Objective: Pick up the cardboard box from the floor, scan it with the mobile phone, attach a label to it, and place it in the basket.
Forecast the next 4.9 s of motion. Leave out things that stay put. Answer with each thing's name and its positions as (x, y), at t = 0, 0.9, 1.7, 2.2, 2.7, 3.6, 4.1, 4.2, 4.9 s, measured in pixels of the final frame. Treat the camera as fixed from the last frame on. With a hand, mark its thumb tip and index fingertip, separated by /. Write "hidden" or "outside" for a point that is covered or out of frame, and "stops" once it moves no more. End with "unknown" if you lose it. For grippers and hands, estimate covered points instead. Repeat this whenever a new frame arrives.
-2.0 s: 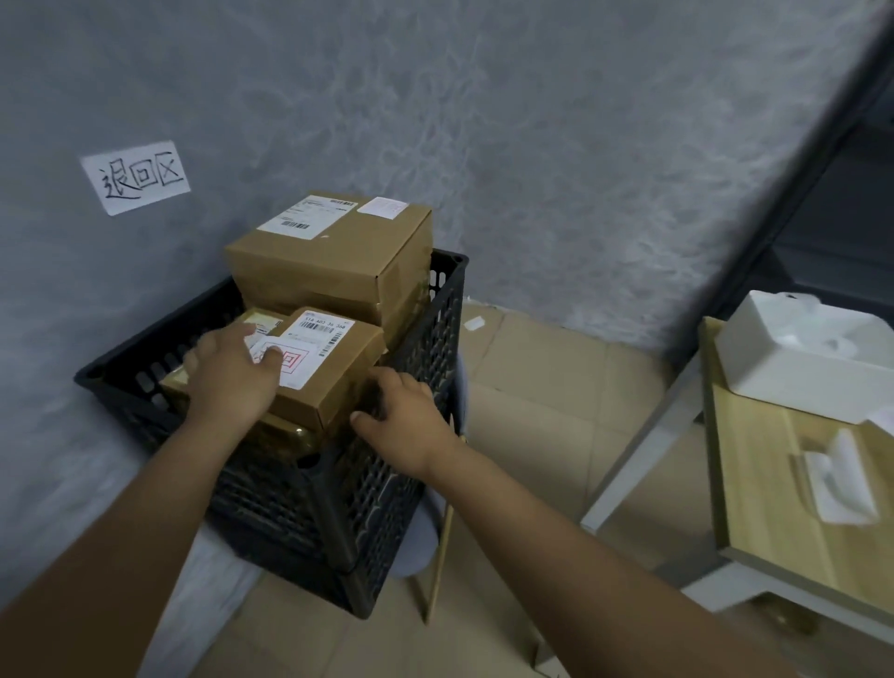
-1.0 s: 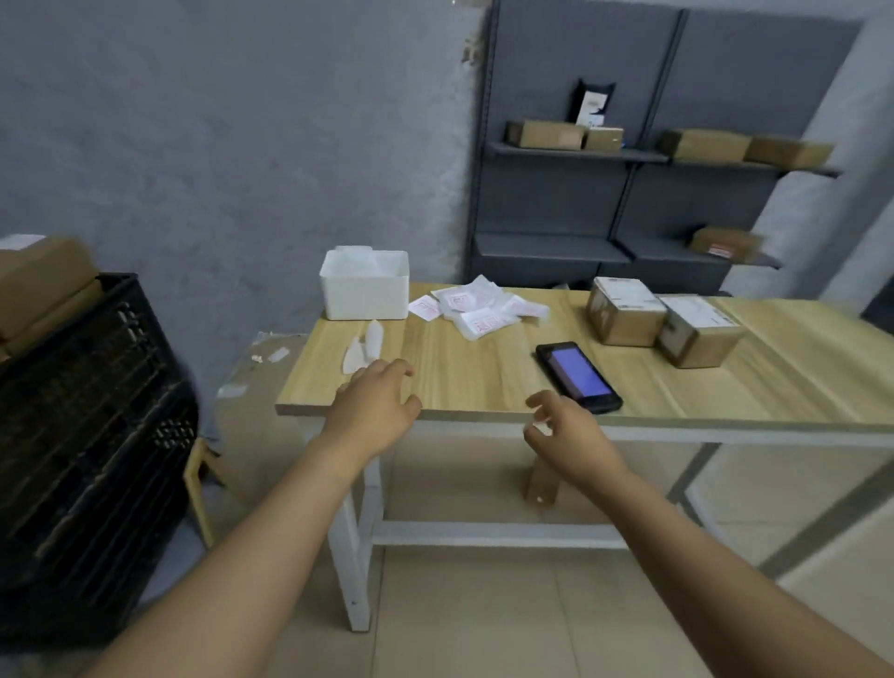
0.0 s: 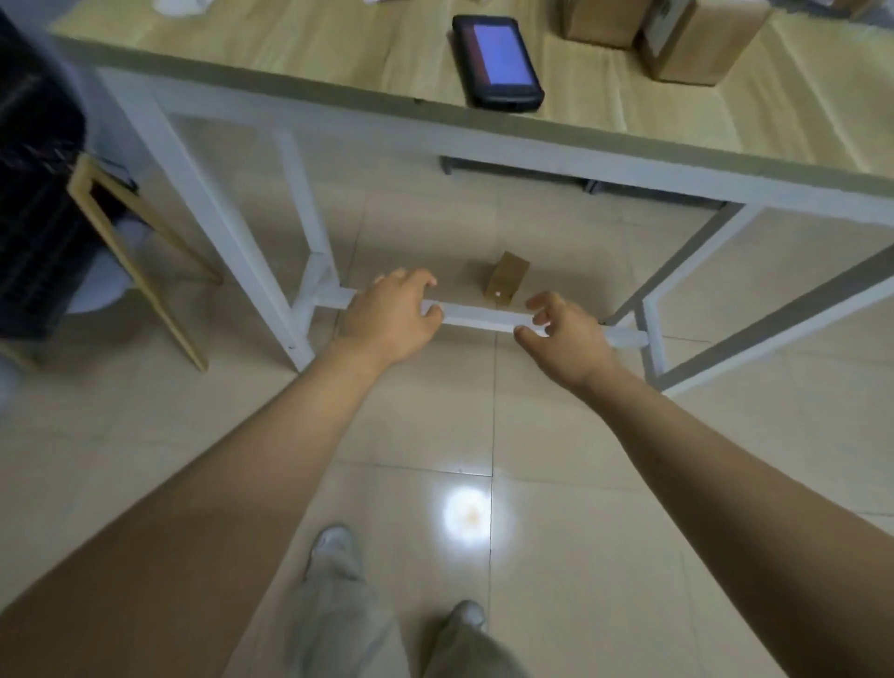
taped cardboard box with shipping label: (506, 278) (506, 278) (502, 281) (509, 276) (510, 275) (507, 276) (486, 256) (476, 247) (390, 258)
left hand: (435, 301)/(430, 278) (385, 314)/(376, 300) (441, 301)/(433, 291) (447, 296)/(440, 286) (457, 291)/(451, 281) (472, 289)/(468, 278) (471, 281)/(464, 271) (467, 282)/(459, 272) (403, 275)/(397, 277)
right hand: (519, 326)/(527, 304) (433, 319)/(439, 306) (488, 297)/(500, 286) (488, 286)/(506, 273) (485, 287)/(496, 275) (489, 280)/(503, 276) (476, 266)/(498, 258) (469, 262)/(488, 252) (424, 280)/(418, 269)

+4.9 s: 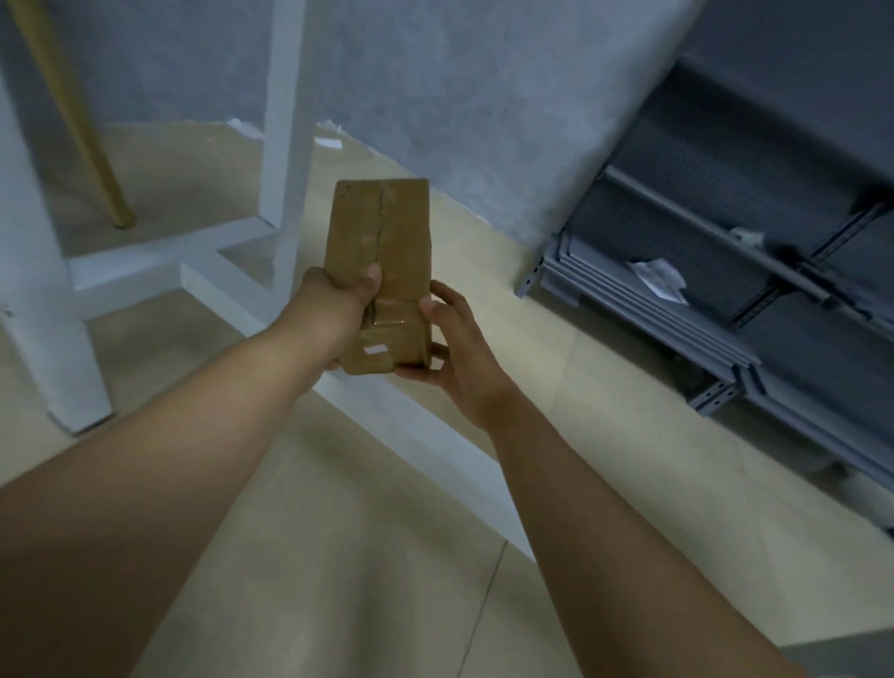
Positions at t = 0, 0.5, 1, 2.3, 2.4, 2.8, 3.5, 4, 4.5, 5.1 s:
taped cardboard box with shipping label: (380, 273) (264, 165) hidden hidden hidden hidden hidden hidden hidden hidden
left hand: (376, 256)/(363, 276) (218, 132)/(183, 177) unknown
right hand: (422, 299)/(422, 288) (293, 138)/(302, 210) unknown

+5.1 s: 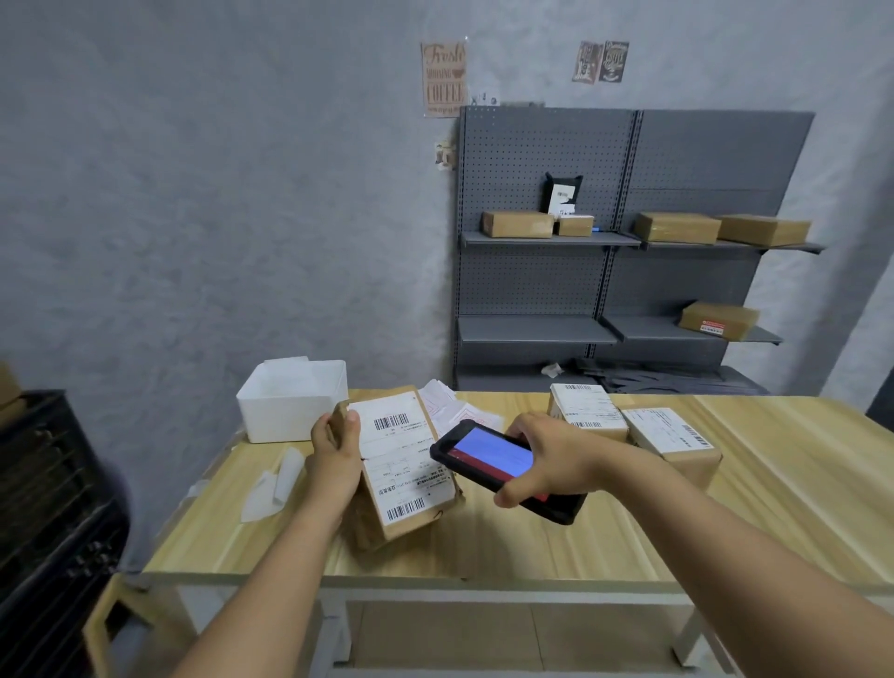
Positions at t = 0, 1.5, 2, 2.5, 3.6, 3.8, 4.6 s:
taped cardboard box with shipping label: (398, 466) (411, 502) (418, 499) stops
black mobile phone scanner: (503, 468) (531, 516) stops
white label with red stamp: hidden (430, 430) (430, 430) (426, 443) (423, 434) (415, 419) (402, 410)
white label backing paper: hidden hidden hidden hidden (431, 425) (426, 410) (381, 401)
left hand: (353, 411)/(334, 414) (358, 463)/(337, 470) (367, 417)/(362, 432) (383, 420)/(383, 431) (388, 432)/(396, 422) (394, 416)/(397, 414) (392, 389)/(389, 395)
right hand: (492, 495)/(504, 445) (449, 464)/(447, 462) (456, 430)/(457, 426) (426, 437)/(429, 410) (421, 417)/(428, 417) (416, 399)/(425, 403) (409, 378)/(422, 383)

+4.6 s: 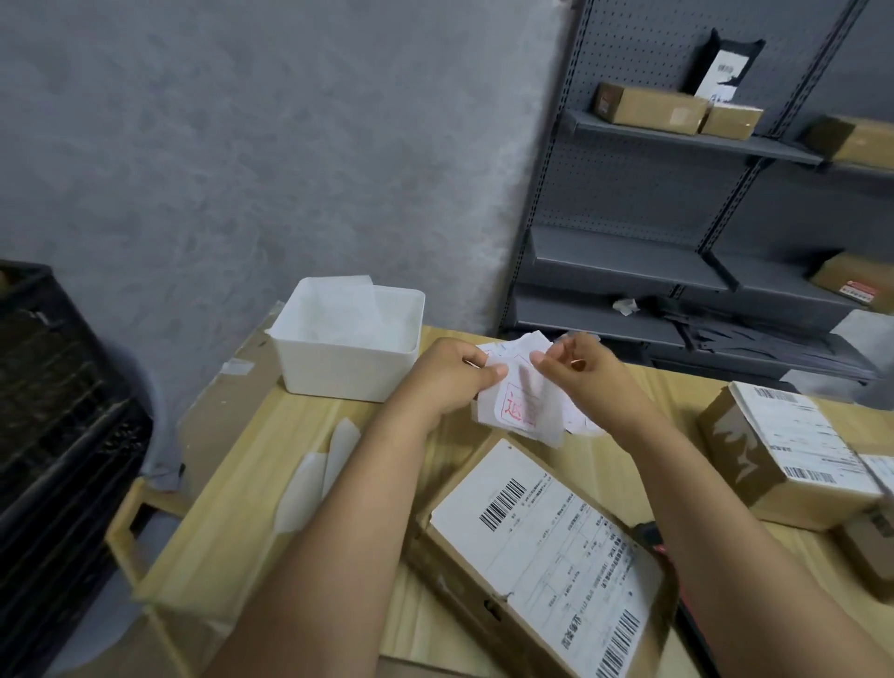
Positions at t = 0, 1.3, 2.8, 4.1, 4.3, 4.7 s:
taped cardboard box with shipping label: (542, 562) (542, 562) (542, 562) (551, 585) (562, 599) (557, 592)
white label with red stamp: (520, 401) (530, 327) (556, 448) (577, 554) (590, 571) (584, 568)
white label backing paper: (500, 396) (370, 298) (365, 307) stops
left hand: (503, 363)/(496, 369) (332, 303)/(329, 293) (529, 407)/(516, 407) (532, 519)/(499, 476) (549, 528)/(550, 515) (526, 534)/(494, 478)
right hand: (533, 349)/(545, 356) (539, 328)/(535, 337) (593, 400)/(583, 433) (570, 503)/(603, 460) (579, 519)/(563, 477) (596, 520)/(584, 460)

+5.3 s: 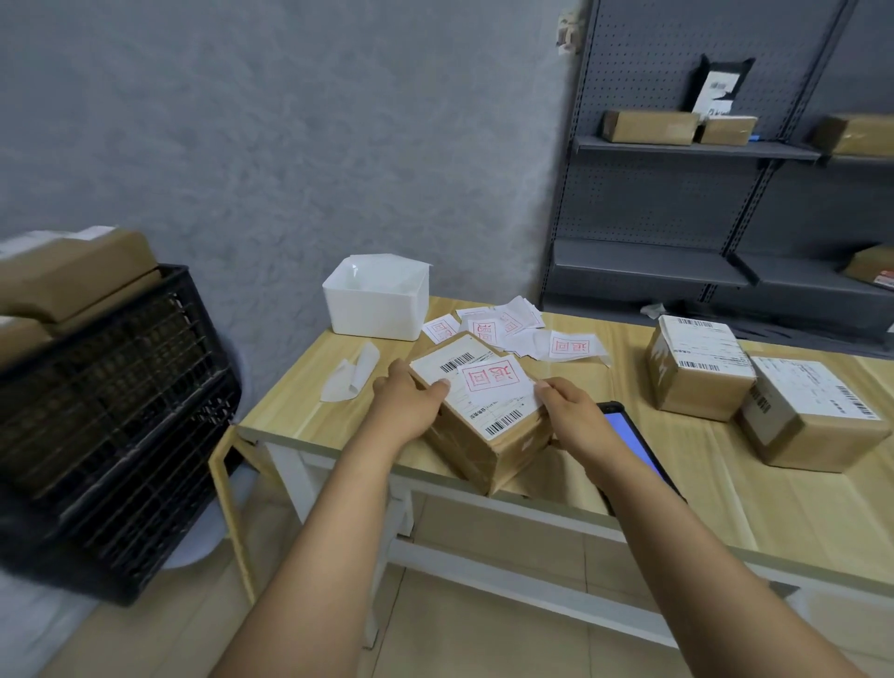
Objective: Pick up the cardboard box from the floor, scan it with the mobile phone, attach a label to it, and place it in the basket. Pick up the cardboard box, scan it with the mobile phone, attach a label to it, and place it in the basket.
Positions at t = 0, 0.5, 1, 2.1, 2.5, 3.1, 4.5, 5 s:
taped cardboard box with shipping label: (482, 410) (455, 390) (93, 331) outside outside outside hidden hidden
white label with red stamp: (490, 379) (456, 355) (38, 290) outside outside outside hidden hidden
left hand: (441, 376)/(403, 360) (404, 365)/(378, 345) (22, 332)/outside outside outside outside (658, 362)/(637, 342) (681, 366)/(675, 360)
right hand: (541, 380)/(528, 383) (527, 353)/(527, 366) (168, 293)/(210, 266) outside outside outside (695, 369)/(714, 340) (699, 360)/(729, 354)

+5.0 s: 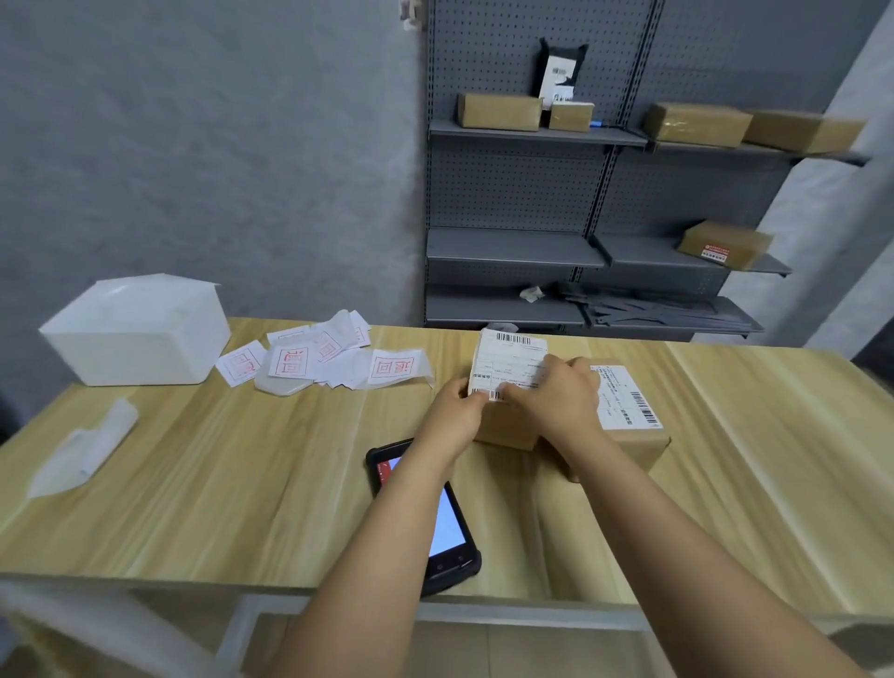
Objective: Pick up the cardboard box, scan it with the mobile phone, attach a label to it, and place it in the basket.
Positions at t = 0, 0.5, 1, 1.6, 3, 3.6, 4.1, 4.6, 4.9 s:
black mobile phone scanner: (436, 514) (436, 514) (436, 514) (409, 506) (390, 472) (440, 489) (435, 500) stops
small cardboard box with white shipping label: (507, 386) (349, 380) (268, 452) (280, 450) (202, 401) (311, 476) stops
white label with red stamp: (291, 362) (291, 362) (291, 362) (291, 362) (291, 362) (291, 362) (291, 362) (291, 360) (260, 359)
left hand: (485, 389)/(486, 379) (319, 384)/(319, 378) (225, 429)/(227, 448) (250, 396)/(239, 400) (182, 369)/(135, 362) (256, 411)/(260, 415) (241, 395)/(242, 388) (269, 381)/(260, 382) (265, 361)/(260, 364)
right hand: (504, 379)/(537, 367) (354, 384)/(381, 336) (282, 434)/(315, 390) (375, 535)/(446, 481) (365, 513)/(403, 443) (394, 457)/(438, 420) (383, 399)/(380, 383) (328, 368)/(316, 354) (278, 368)/(280, 350)

